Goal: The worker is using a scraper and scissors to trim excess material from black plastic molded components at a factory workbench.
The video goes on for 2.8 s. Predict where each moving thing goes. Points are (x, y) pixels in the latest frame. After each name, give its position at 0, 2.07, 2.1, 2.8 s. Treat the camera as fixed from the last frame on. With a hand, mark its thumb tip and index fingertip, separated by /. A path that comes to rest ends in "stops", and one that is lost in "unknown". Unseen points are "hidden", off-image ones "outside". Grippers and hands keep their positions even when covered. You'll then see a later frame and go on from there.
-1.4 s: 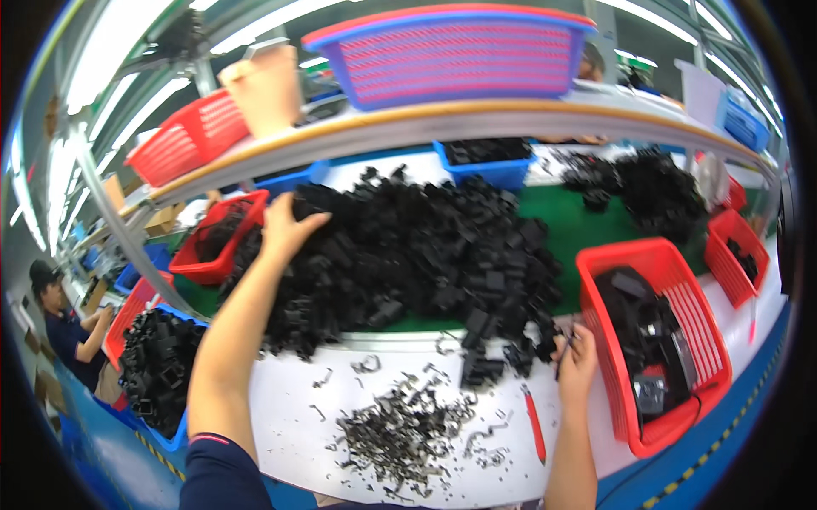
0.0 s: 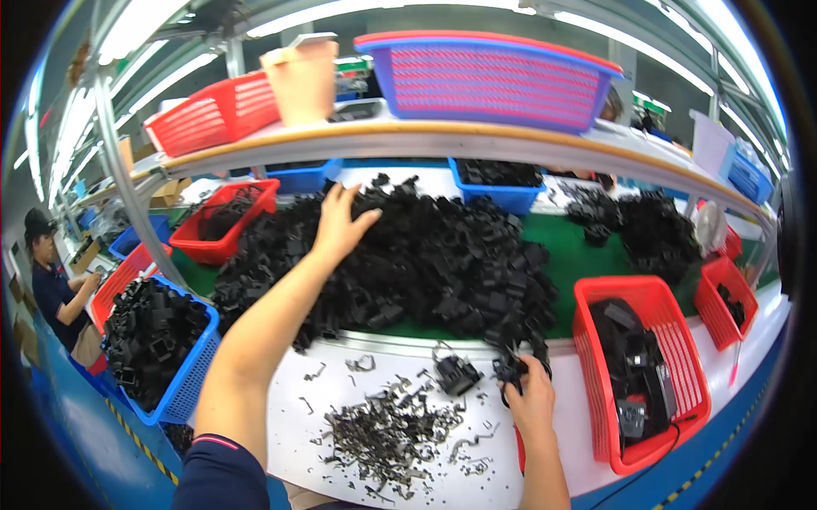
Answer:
black-handled scissors: hidden (537, 382) (534, 382) (509, 387)
black plastic molded part: (509, 371) (501, 374) (500, 376) (476, 390)
black plastic molded part: (456, 374) (385, 380) (378, 381) hidden
left hand: (371, 212)/(357, 186) (394, 377)/(388, 344) (389, 382)/(382, 349) (394, 309)/(386, 276)
right hand: (508, 386)/(524, 360) (525, 381)/(540, 359) (523, 383)/(538, 360) (503, 391)/(508, 366)

